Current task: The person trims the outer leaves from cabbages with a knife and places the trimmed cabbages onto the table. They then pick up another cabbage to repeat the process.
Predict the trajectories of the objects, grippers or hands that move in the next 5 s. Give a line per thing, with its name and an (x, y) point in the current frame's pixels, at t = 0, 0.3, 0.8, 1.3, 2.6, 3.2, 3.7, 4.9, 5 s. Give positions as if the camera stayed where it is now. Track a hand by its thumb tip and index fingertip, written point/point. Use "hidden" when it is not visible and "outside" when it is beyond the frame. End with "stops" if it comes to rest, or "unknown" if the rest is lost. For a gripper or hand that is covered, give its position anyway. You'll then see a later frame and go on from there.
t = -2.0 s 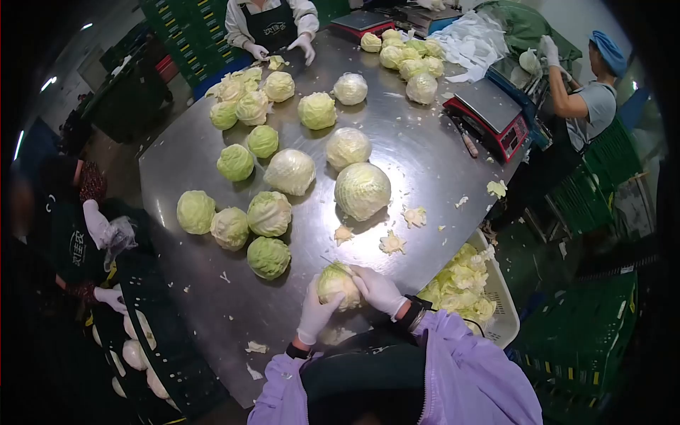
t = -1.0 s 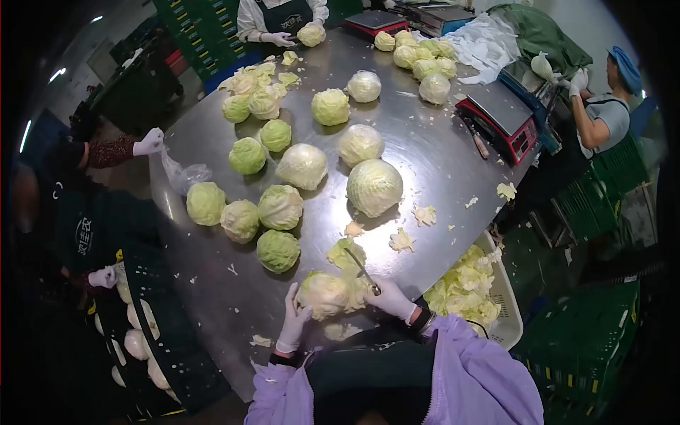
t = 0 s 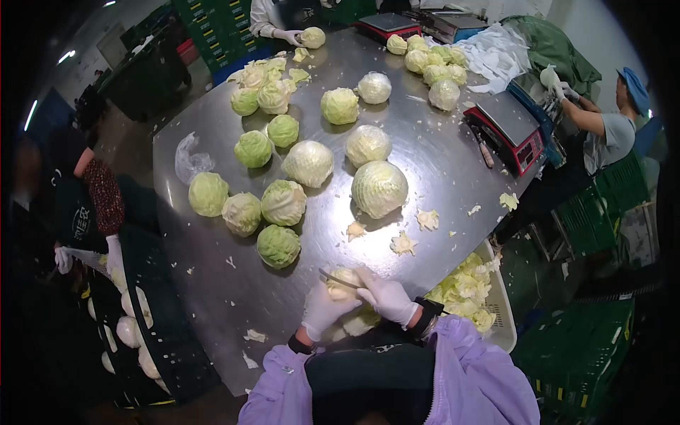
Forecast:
curved knife: (341, 282) (342, 268) (343, 258) (358, 280) (355, 266) (350, 271) (345, 270) (303, 266) (310, 266)
pale yellow-green cabbage: (342, 285) (346, 280) (348, 292) (337, 294) (338, 292) (334, 293) (331, 293) (304, 287) (306, 287)
left hand: (361, 301)/(333, 272) (359, 294)/(339, 274) (359, 293)/(338, 265) (354, 309)/(322, 276) (353, 307)/(325, 281) (339, 316)/(321, 281) (334, 318)/(321, 282) (325, 306)/(293, 277) (323, 306)/(291, 278)
right hand: (359, 291)/(359, 270) (357, 281)/(361, 261) (360, 268)/(363, 265) (357, 288)/(363, 262) (357, 285)/(358, 275) (353, 296)/(352, 283) (352, 297)/(349, 274) (315, 292)/(315, 265) (315, 287)/(314, 263)

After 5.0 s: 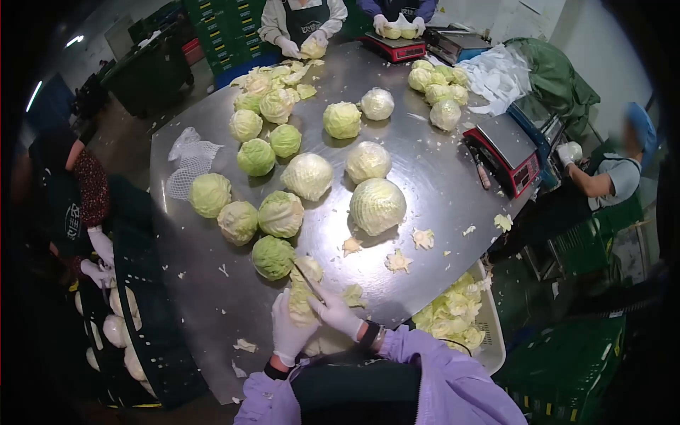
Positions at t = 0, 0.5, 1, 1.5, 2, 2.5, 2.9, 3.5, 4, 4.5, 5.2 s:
curved knife: (306, 279) (341, 295) (388, 267) (450, 292) (409, 292) (456, 233) (448, 235) (358, 296) (366, 302) (364, 289) (366, 283)
pale yellow-green cabbage: (304, 302) (285, 300) (337, 293) (357, 305) (381, 303) (445, 199) (408, 107) stops
small green cabbage: (273, 257) (273, 257) (273, 257) (273, 257) (273, 257) (273, 257) (273, 254) (326, 301) (339, 300) (355, 302) (336, 293)
loose pale cabbage leaves: (342, 303) (337, 316) (458, 283) (458, 283) hidden hidden hidden hidden hidden hidden hidden
left hand: (317, 320)/(286, 290) (256, 298)/(282, 284) (320, 287)/(347, 273) (333, 286)/(366, 286) (359, 287)/(373, 281) (296, 283)/(285, 270) (279, 262)/(247, 243) (319, 311)/(314, 290) (346, 320)/(321, 286) (361, 319)/(346, 286) (333, 313)/(315, 276)
right hand: (310, 301)/(310, 277) (354, 302)/(353, 295) (383, 292)/(382, 272) (438, 321)/(436, 308) (410, 308)/(397, 291) (461, 216)/(449, 214) (435, 250)/(435, 243) (351, 309)/(344, 296) (369, 314)/(368, 298) (374, 309)/(375, 306) (368, 298)/(358, 292)

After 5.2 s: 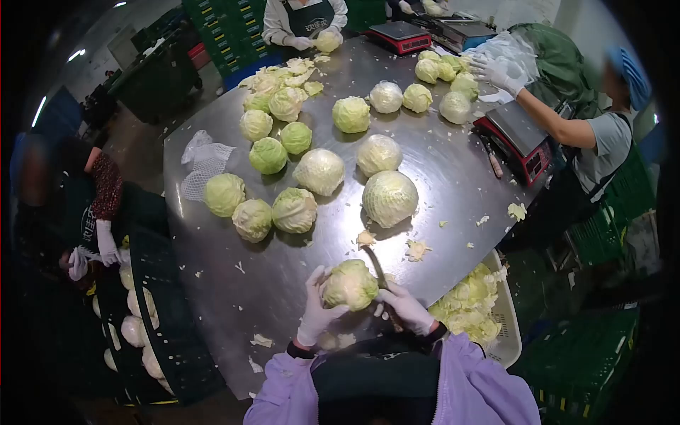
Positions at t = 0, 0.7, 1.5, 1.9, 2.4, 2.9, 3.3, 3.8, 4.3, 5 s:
curved knife: (379, 275) (388, 253) (360, 271) (392, 247) (399, 259) (414, 272) (450, 246) (427, 225) (373, 246) (375, 313)
small green cabbage: (350, 286) (370, 282) (363, 289) (360, 296) (347, 298) (313, 286) (408, 264) (383, 121) stops
green and white cabbage: (294, 210) (294, 210) (294, 210) (294, 210) (294, 210) (294, 210) (294, 210) (297, 211) (315, 256) (351, 299)
loose green cabbage leaves: hidden (382, 268) (384, 285) (385, 294) (384, 291) (414, 294) (472, 292) hidden hidden hidden
left hand: (346, 305)/(328, 269) (378, 300)/(353, 267) (375, 304)/(359, 282) (368, 314)/(358, 281) (346, 325)/(339, 284) (319, 288)/(327, 273) (365, 270)/(367, 250) (295, 211)/(271, 196) (314, 262)/(295, 240) (367, 317)/(327, 282)
right hand: (382, 290)/(372, 285) (391, 268)/(391, 268) (372, 286)/(377, 273) (391, 264)/(394, 270) (405, 274)/(409, 272) (411, 289)/(409, 288) (449, 262)/(426, 261) (429, 202)/(416, 202) (371, 267)/(367, 258) (384, 315)/(383, 303)

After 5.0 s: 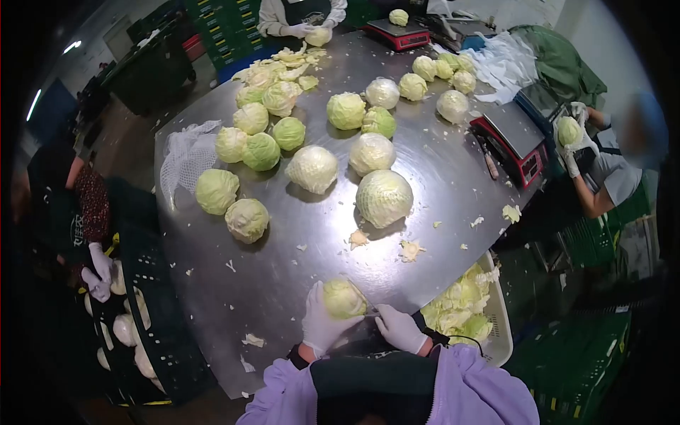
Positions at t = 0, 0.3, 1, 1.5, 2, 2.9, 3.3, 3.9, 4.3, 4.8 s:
curved knife: (368, 314) (371, 308) (364, 278) (350, 296) (360, 267) (359, 285) (363, 263) (384, 272) (378, 282) (361, 271)
green and white cabbage: (343, 300) (349, 299) (339, 301) (339, 307) (333, 316) (333, 312) (305, 321) (311, 307) (348, 288) (354, 274)
large green cabbage leaves: hidden hidden hidden hidden (345, 278) (321, 279) (334, 293) (448, 256) stops
left hand: (359, 319)/(319, 283) (365, 320)/(326, 284) (344, 315)/(314, 281) (347, 320)/(315, 288) (335, 337)/(312, 299) (340, 327)/(313, 300) (310, 338)/(294, 304) (281, 303)/(315, 293) (351, 325)/(320, 277) (366, 289)/(336, 261)
right hand: (376, 317)/(376, 305) (373, 311)/(375, 308) (365, 300)/(359, 290) (364, 307)/(365, 287) (355, 277)/(362, 268) (360, 308)/(358, 289) (364, 288)/(364, 279) (386, 293)/(387, 271) (378, 289)/(361, 297) (372, 285)/(377, 262)

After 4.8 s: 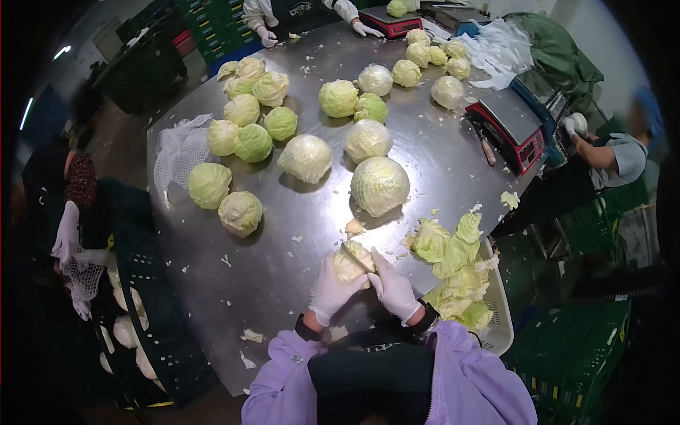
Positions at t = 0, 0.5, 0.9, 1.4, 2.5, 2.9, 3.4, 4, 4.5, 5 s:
curved knife: (358, 261) (392, 240) (367, 252) (371, 253) (336, 259) (345, 257) (416, 255) (454, 254) (433, 259) (455, 193)
green and white cabbage: (352, 265) (359, 269) (344, 274) (329, 269) (335, 258) (318, 259) (318, 257) (326, 244) (423, 233) (412, 98)
large green cabbage leaves: (446, 244) (446, 244) (446, 244) (446, 244) (446, 244) (446, 244) (438, 256) (463, 300) hidden hidden
left hand: (365, 279)/(333, 252) (370, 284)/(340, 249) (359, 297)/(325, 262) (332, 288)/(312, 253) (343, 288)/(319, 253) (318, 290)/(301, 255) (309, 284)/(290, 258) (278, 259)/(310, 238) (326, 266)/(324, 243) (208, 182)/(176, 164)
right hand: (371, 276)/(375, 251) (393, 250)/(391, 245) (364, 273)/(369, 257) (365, 280)/(361, 262) (350, 275)/(346, 259) (360, 275)/(350, 257) (417, 274)/(417, 259) (440, 284)/(436, 267) (442, 244)/(408, 243) (458, 183)/(441, 182)

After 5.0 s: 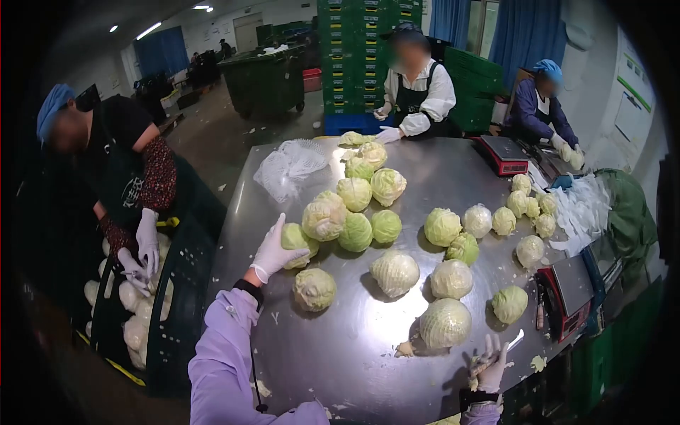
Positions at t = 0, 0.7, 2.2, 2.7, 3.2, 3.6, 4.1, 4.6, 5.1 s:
curved knife: (501, 352) (475, 378) (402, 416) (394, 409) (393, 397) (405, 389) (404, 377) (416, 369) (418, 379)
cream-colored cabbage: (324, 216) (334, 221) (374, 413) (383, 402) (387, 403) (379, 401) (387, 396) (378, 396) (358, 398)
left hand: (309, 255)/(284, 217) (331, 225)/(321, 203) outside/(360, 392) (386, 415)/(376, 382) (386, 415)/(380, 383) (379, 407)/(368, 372) (392, 402)/(378, 372) (376, 405)/(368, 374) (347, 400)/(348, 373)
right hand: (508, 346)/(495, 339) (472, 376)/(461, 372) outside/(400, 416) outside/(399, 419) (392, 414)/(394, 408) (398, 412)/(408, 396) (407, 397)/(408, 387) (415, 385)/(411, 385) (421, 395)/(426, 389)

